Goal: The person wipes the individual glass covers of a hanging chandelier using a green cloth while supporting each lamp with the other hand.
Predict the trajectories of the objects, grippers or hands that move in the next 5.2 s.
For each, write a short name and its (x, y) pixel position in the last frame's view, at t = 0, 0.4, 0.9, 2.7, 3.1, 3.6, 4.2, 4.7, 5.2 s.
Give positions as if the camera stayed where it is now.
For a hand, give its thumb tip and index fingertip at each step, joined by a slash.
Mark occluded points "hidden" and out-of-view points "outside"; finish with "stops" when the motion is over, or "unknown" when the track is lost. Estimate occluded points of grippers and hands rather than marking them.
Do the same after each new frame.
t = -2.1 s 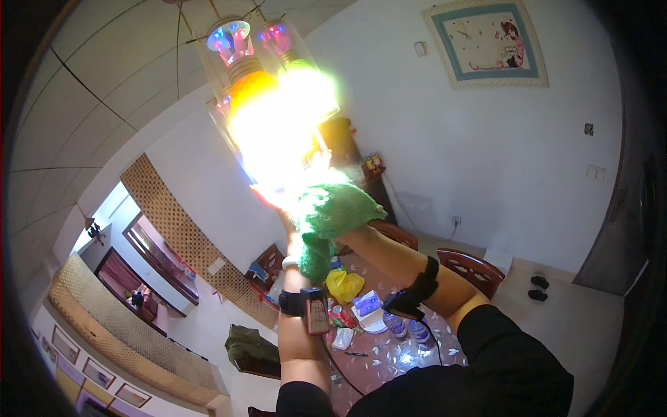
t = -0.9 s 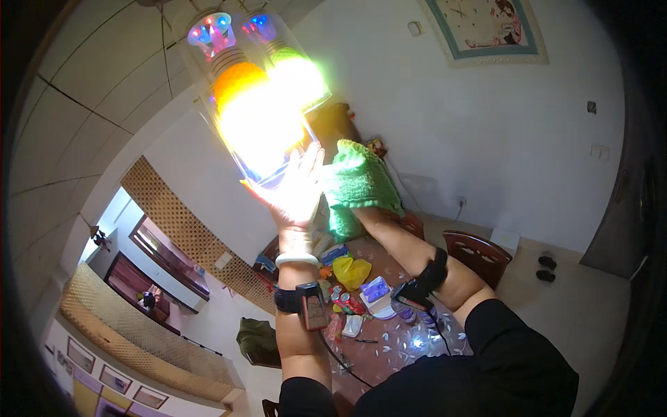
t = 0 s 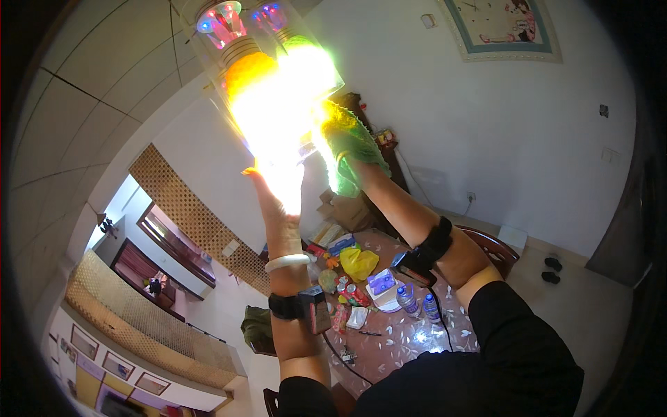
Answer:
green cloth: (349, 148) (343, 156) (335, 155) (346, 156) (344, 149) (381, 162) (397, 204) (362, 130) (316, 114)
orange pendant lamp with glass cover: (258, 99) (259, 101) (254, 105) (265, 98) (261, 102) (271, 97) (272, 96) (263, 97) (257, 102)
left hand: (246, 168)/(270, 144) (273, 154)/(284, 143) (270, 154)/(286, 143) (274, 148)/(283, 137) (269, 149)/(284, 134) (274, 150)/(287, 137) (268, 152)/(282, 137) (275, 154)/(284, 145) (278, 154)/(283, 149)
right hand: (322, 127)/(320, 111) (330, 122)/(314, 117) (336, 125)/(317, 117) (339, 124)/(317, 125) (338, 126)/(332, 131) (367, 143)/(362, 153) (394, 172)/(380, 186) (332, 114)/(325, 110) (298, 119)/(302, 100)

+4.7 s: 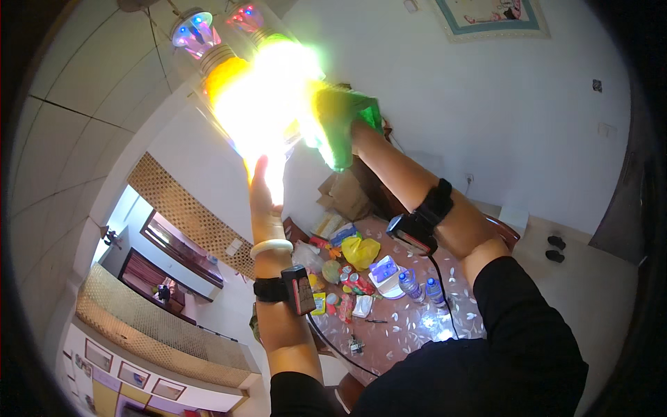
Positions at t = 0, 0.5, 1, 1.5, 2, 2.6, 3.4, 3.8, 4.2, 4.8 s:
green cloth: (340, 121) (293, 110) (293, 80) (325, 128) (322, 150) (321, 149) (318, 156) (328, 155) (327, 151) (348, 137)
orange pendant lamp with glass cover: (242, 99) (238, 104) (248, 102) (249, 101) (250, 101) (263, 89) (256, 91) (258, 88) (259, 89) (269, 82)
left hand: (258, 152)/(268, 143) (262, 152)/(268, 147) (264, 155)/(263, 140) (273, 150)/(265, 138) (281, 143)/(272, 133) (283, 140)/(283, 129) (283, 138)/(279, 127) (284, 137)/(273, 126) (288, 138)/(275, 131) (268, 137)/(290, 120)
right hand: (308, 108)/(302, 105) (277, 117)/(279, 98) (264, 106)/(267, 89) (314, 121)/(307, 120) (323, 113)/(311, 115) (312, 125)/(305, 124) (320, 140)/(309, 142) (333, 143)/(322, 146) (331, 123)/(321, 127) (342, 92)/(326, 111)

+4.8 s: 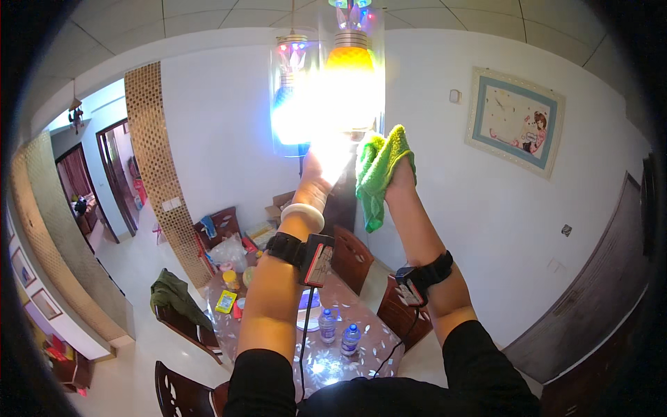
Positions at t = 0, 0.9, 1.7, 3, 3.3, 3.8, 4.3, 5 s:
green cloth: (379, 170) (387, 169) (368, 170) (374, 172) (365, 173) (368, 184) (369, 165) (352, 82)
orange pendant lamp with glass cover: (349, 83) (362, 80) (366, 80) (358, 79) (360, 80) (354, 81) (348, 78) (364, 84)
left hand: (318, 125)/(336, 125) (312, 125)/(353, 119) (334, 129)/(360, 134) (324, 131)/(356, 128) (331, 136)/(358, 139) (323, 130)/(351, 129) (320, 128)/(364, 127) (324, 139)/(356, 130)
right hand: (399, 134)/(377, 138) (399, 133)/(386, 133) (374, 155)/(365, 145) (395, 144)/(378, 137) (372, 149)/(361, 144) (372, 156)/(363, 151) (363, 153)/(358, 138) (336, 71)/(328, 59)

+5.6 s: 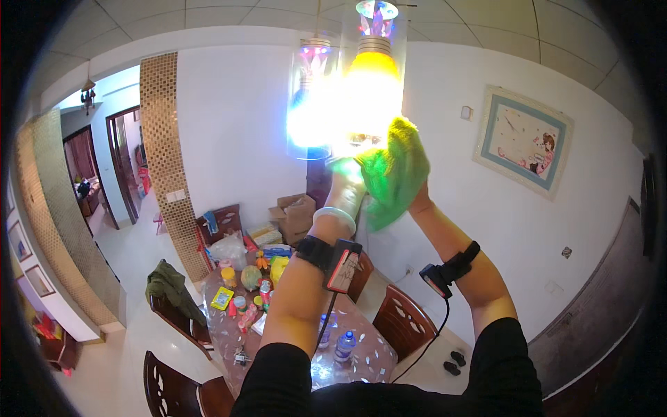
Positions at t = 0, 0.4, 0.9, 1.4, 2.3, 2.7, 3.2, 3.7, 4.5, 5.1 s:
green cloth: (394, 172) (436, 82) (403, 158) (408, 173) (381, 227) (406, 248) (386, 234) (325, 192) (313, 184) (316, 190)
left hand: (323, 136)/(354, 127) (332, 127)/(368, 119) (322, 128)/(357, 125) (320, 134)/(364, 146) (305, 167)/(305, 160) (300, 155)/(303, 154) (298, 159)/(300, 163) (289, 155)/(299, 164) (285, 157)/(286, 167) (296, 156)/(300, 164)
right hand: (389, 157)/(393, 135) (418, 79)/(412, 62) (404, 146)/(394, 134) (408, 151)/(398, 146) (398, 201)/(386, 205) (419, 227)/(406, 231) (400, 214)/(385, 227) (317, 186)/(315, 184) (317, 160)/(311, 159) (322, 161)/(310, 162)

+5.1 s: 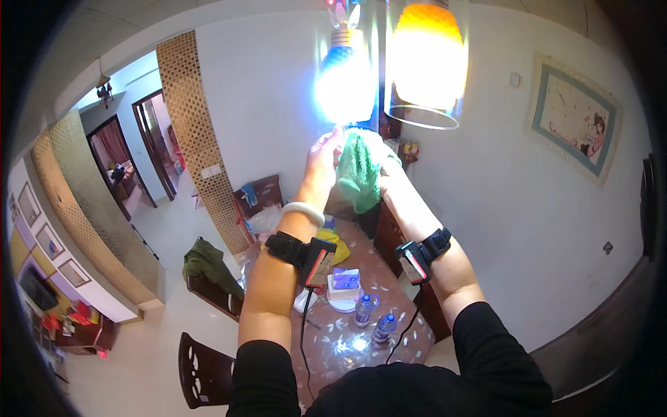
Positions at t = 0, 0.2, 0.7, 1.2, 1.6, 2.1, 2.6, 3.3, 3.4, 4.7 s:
green cloth: (362, 167) (366, 166) (366, 163) (370, 160) (374, 155) (374, 157) (374, 159) (384, 179) (387, 179) (412, 152)
orange pendant lamp with glass cover: (428, 54) (428, 54) (428, 54) (428, 54) (428, 54) (428, 54) (428, 54) (428, 54) (428, 54) (413, 46)
left hand: (337, 128)/(342, 136) (347, 126)/(347, 137) (345, 125)/(341, 137) (354, 127)/(352, 135) (357, 126)/(356, 134) (357, 127)/(355, 133) (355, 126)/(352, 135) (354, 127)/(349, 136) (352, 127)/(348, 136) (358, 95)/(373, 107)
right hand: (368, 133)/(354, 134) (375, 135)/(367, 138) (373, 134)/(368, 133) (374, 130)/(367, 131) (379, 132)/(373, 131) (379, 133)/(370, 132) (370, 133)/(365, 130) (402, 136)/(391, 147) (408, 137)/(395, 148) (423, 114)/(407, 113)

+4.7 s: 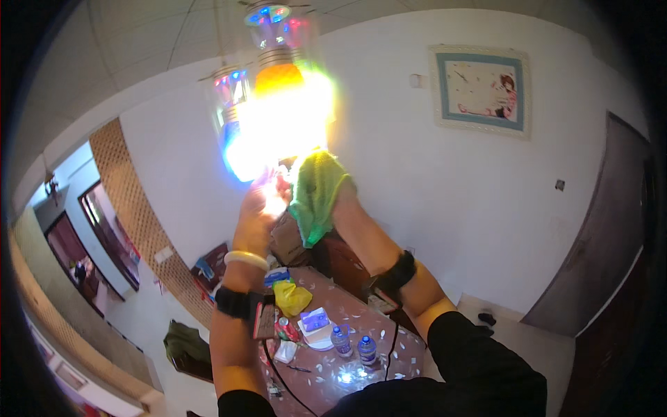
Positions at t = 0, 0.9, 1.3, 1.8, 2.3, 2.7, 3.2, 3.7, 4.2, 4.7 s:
green cloth: (317, 192) (318, 194) (323, 194) (327, 198) (332, 202) (326, 197) (348, 196) (319, 162) (306, 186) (297, 189)
orange pendant lamp with glass cover: (286, 106) (293, 108) (293, 109) (291, 107) (292, 106) (283, 109) (279, 110) (277, 110) (275, 113) (260, 113)
left hand: (259, 159)/(275, 165) (270, 167)/(278, 169) (274, 165)/(279, 169) (268, 162)/(279, 163) (269, 162)/(283, 162) (258, 162)/(266, 159) (249, 169)/(254, 164) (240, 168)/(246, 159) (238, 170)/(241, 161) (222, 170)/(225, 162)
right hand: (317, 157)/(303, 161) (321, 160)/(313, 160) (333, 158)/(324, 157) (317, 179)/(314, 164) (319, 186)/(317, 169) (306, 189)/(307, 169) (324, 181)/(337, 163) (300, 151)/(302, 137) (277, 170)/(277, 163) (274, 171)/(276, 170)

